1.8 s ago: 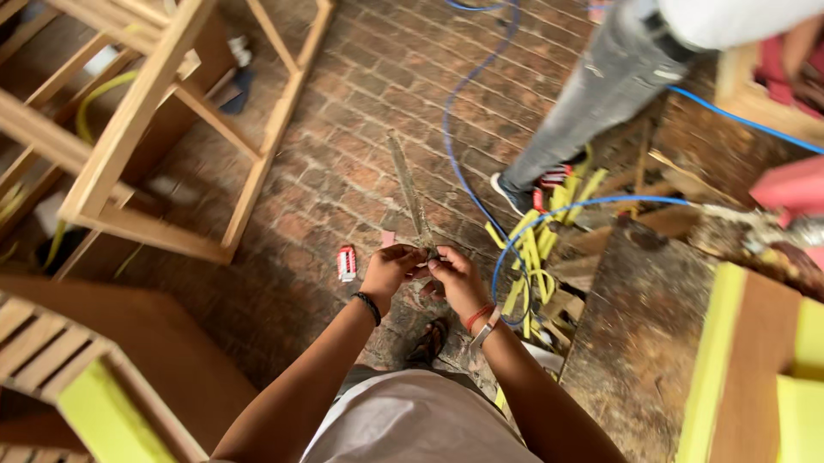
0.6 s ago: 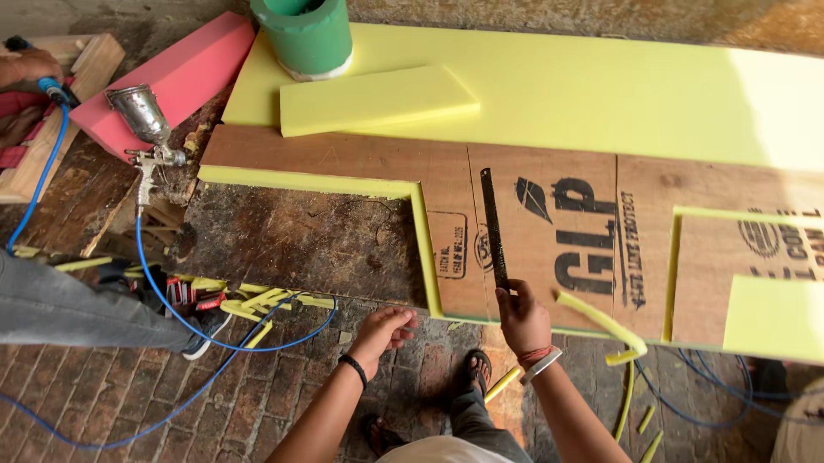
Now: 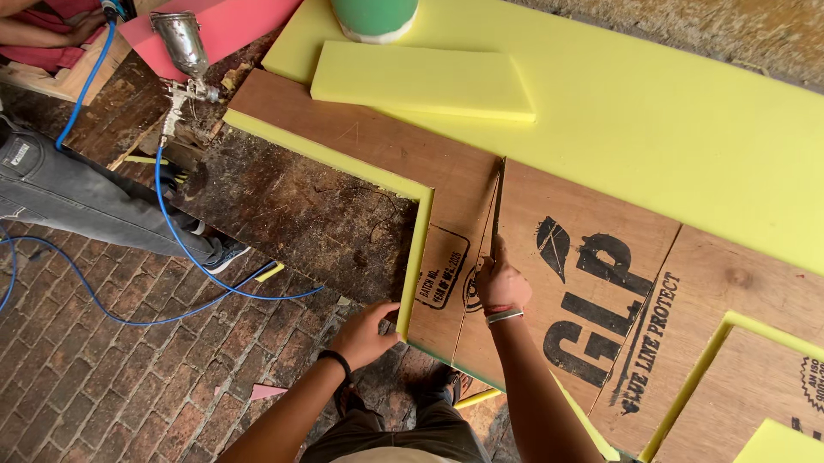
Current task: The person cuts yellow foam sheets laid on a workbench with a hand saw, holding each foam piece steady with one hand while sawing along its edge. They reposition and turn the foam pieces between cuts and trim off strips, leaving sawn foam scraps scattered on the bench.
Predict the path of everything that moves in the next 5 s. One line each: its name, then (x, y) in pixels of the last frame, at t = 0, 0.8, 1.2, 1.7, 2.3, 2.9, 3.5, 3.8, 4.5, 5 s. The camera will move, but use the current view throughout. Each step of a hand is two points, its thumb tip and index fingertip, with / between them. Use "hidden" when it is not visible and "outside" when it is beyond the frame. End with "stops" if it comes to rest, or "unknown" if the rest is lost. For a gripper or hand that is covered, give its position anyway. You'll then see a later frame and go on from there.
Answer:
hand saw blade: (497, 212) (487, 267) (463, 394) (456, 462) (453, 349) (427, 277) (436, 279) (432, 284) (429, 289) (416, 363)
L-shaped plywood panel with yellow foam: (380, 148) (388, 155) (401, 159) (396, 159) (398, 170) (386, 168) (386, 168) (401, 166) (411, 175) (414, 180)
left hand: (397, 337)/(395, 307) (416, 352)/(423, 309) (414, 354)/(430, 306) (424, 335)/(425, 337) (406, 356)/(404, 364) (347, 364)/(354, 359) (395, 295)/(404, 273) (424, 227)/(426, 188) (427, 260)/(424, 202) (422, 267)/(421, 219)
right hand: (490, 256)/(500, 232) (478, 304)/(485, 278) (446, 461)/(459, 430) outside (446, 444)/(460, 413) (417, 325)/(427, 302) (425, 329)/(434, 305) (423, 331)/(436, 308) (416, 350)/(428, 319) (403, 417)/(413, 379)

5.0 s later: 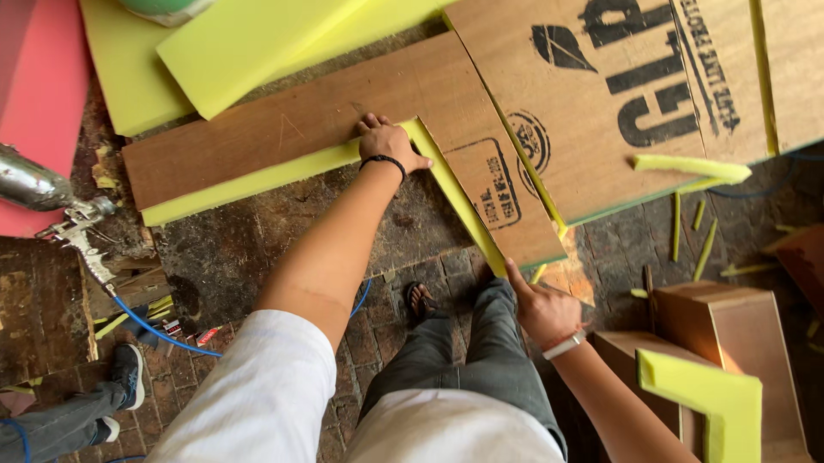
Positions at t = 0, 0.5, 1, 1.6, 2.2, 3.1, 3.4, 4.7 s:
hand saw blade: (496, 244) (634, 357) (588, 193) (335, 147) (245, 158) (294, 161) (333, 157) (445, 101)
L-shaped plywood panel with yellow foam: (341, 109) (340, 96) (340, 96) (340, 96) (362, 98) (361, 108) (363, 116) (352, 118)
left hand: (428, 166)/(386, 127) (423, 157)/(405, 148) (445, 180)/(441, 202) (297, 221)/(299, 224) (201, 132)/(196, 147) (230, 125)/(221, 148) (251, 146)/(221, 157) (330, 155)/(307, 142)
right hand: (524, 292)/(506, 257) (635, 415)/(647, 384) (612, 273)/(622, 242) (413, 170)/(395, 151) (263, 155)/(240, 150) (353, 152)/(313, 147) (397, 145)/(356, 141) (521, 75)/(471, 85)

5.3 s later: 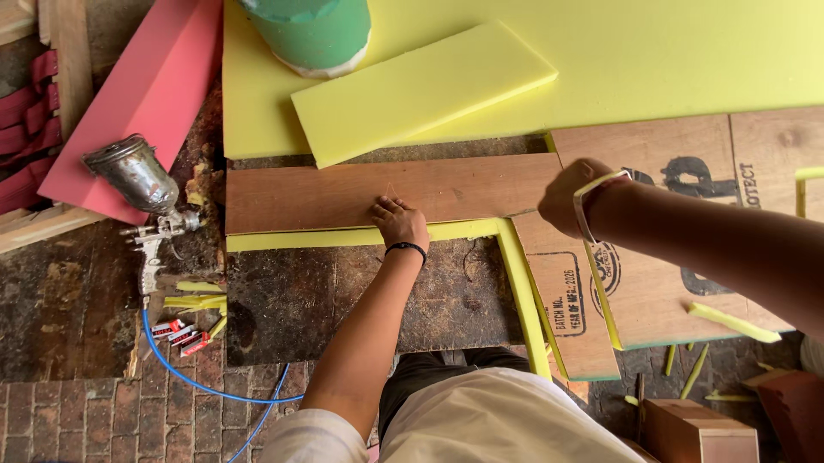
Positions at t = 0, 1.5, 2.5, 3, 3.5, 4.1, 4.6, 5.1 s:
hand saw blade: (521, 213) (479, 291) outside outside outside outside outside (650, 338)
L-shaped plywood panel with yellow foam: (438, 189) (456, 150) stops
L-shaped yellow foam strip: (463, 230) (372, 289) outside outside outside hidden hidden hidden
left hand: (419, 227)/(392, 199) (348, 386)/(330, 367) outside outside outside outside/(493, 448) (540, 431)/(538, 408) (501, 340)/(494, 317)
right hand: (595, 214)/(604, 211) (497, 330)/(491, 300) outside outside outside outside outside (642, 415)/(644, 382)

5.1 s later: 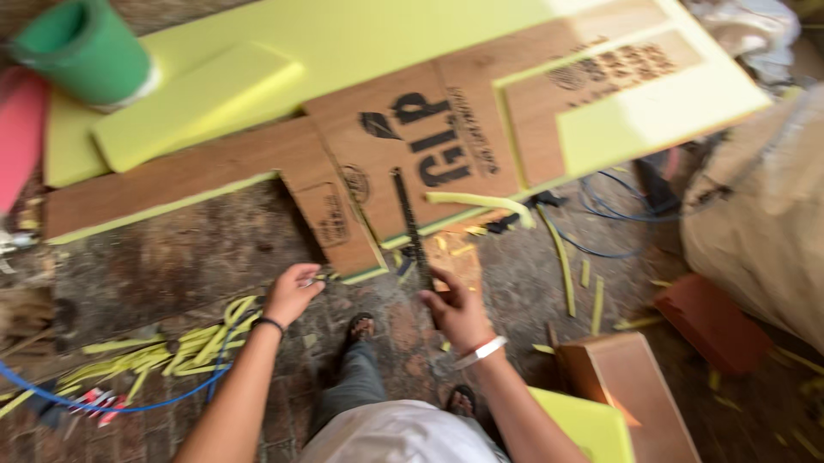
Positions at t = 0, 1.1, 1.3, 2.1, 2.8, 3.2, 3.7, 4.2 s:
hand saw blade: (412, 229) (447, 230) (431, 219) (574, 297) (580, 255) (564, 208) (548, 204) (552, 187)
L-shaped plywood panel with yellow foam: (225, 161) (240, 166) (217, 174) outside (413, 179) (491, 199) (499, 196) (486, 195)
left hand: (324, 281)/(319, 265) (274, 202)/(255, 147) (249, 184)/(246, 156) outside (406, 224)/(413, 205) (526, 203)/(531, 176) stops
right hand: (424, 296)/(427, 271) (428, 272)/(443, 264) (413, 263)/(429, 253) (537, 319)/(547, 311) (549, 304)/(538, 304) (539, 254)/(527, 255) (524, 235)/(512, 237) (520, 229)/(508, 233)

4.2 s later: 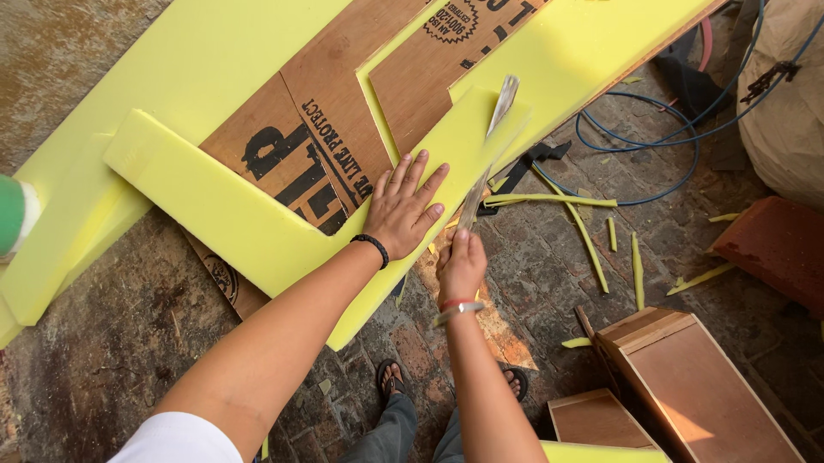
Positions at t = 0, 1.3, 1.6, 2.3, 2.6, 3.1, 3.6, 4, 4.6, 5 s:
hand saw blade: (484, 167) (382, 324) (398, 274) (481, 308) (505, 283) (517, 185) (534, 124) (510, 130) (412, 267) (407, 259)
L-shaped plywood panel with yellow foam: (328, 257) hidden hidden (307, 237) (348, 227) (420, 171) (412, 176) (412, 178) (421, 183) (385, 206)
right hand: (457, 240)/(443, 250) (354, 373)/(339, 384) (353, 380)/(337, 388) (432, 381)/(415, 382) (462, 356)/(447, 354) (488, 251)/(470, 257) (483, 215)/(468, 222) (461, 229)/(444, 238) (386, 324)/(370, 333) (387, 314)/(374, 323)

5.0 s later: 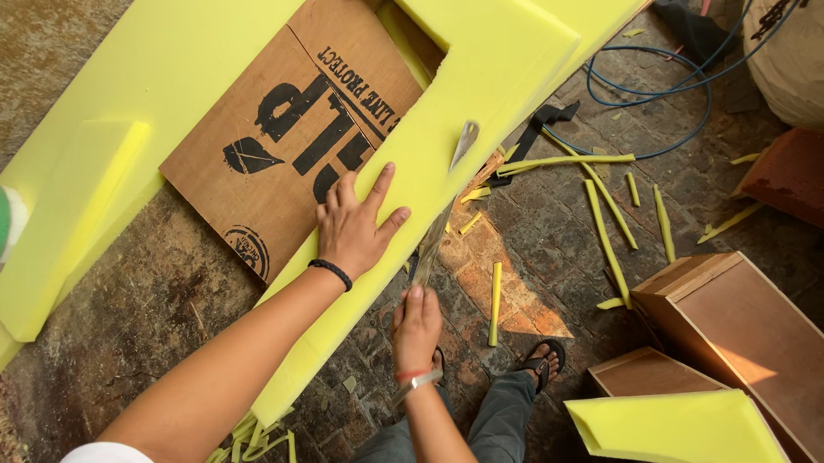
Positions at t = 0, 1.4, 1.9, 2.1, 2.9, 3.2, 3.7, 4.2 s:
hand saw blade: (440, 219) (435, 231) (443, 184) (392, 302) (596, 286) (594, 255) (573, 172) (495, 254)
L-shaped plywood panel with yellow foam: (418, 154) (459, 120) (478, 105) (480, 100) (451, 80) (363, 68) (361, 50) (362, 61)
left hand: (405, 211)/(389, 165) (397, 231)/(403, 189) (424, 184)/(434, 148) (422, 181)/(436, 148) (452, 243)/(434, 204) (526, 226)/(525, 169) (510, 191)/(512, 134) (511, 187)/(515, 138)
right hand: (425, 279)/(412, 290) (413, 295)/(399, 306) (407, 297)/(390, 310) (373, 343)/(358, 356) (514, 361)/(496, 362) (529, 334)/(510, 338) (515, 265)/(495, 274) (467, 301)/(447, 311)

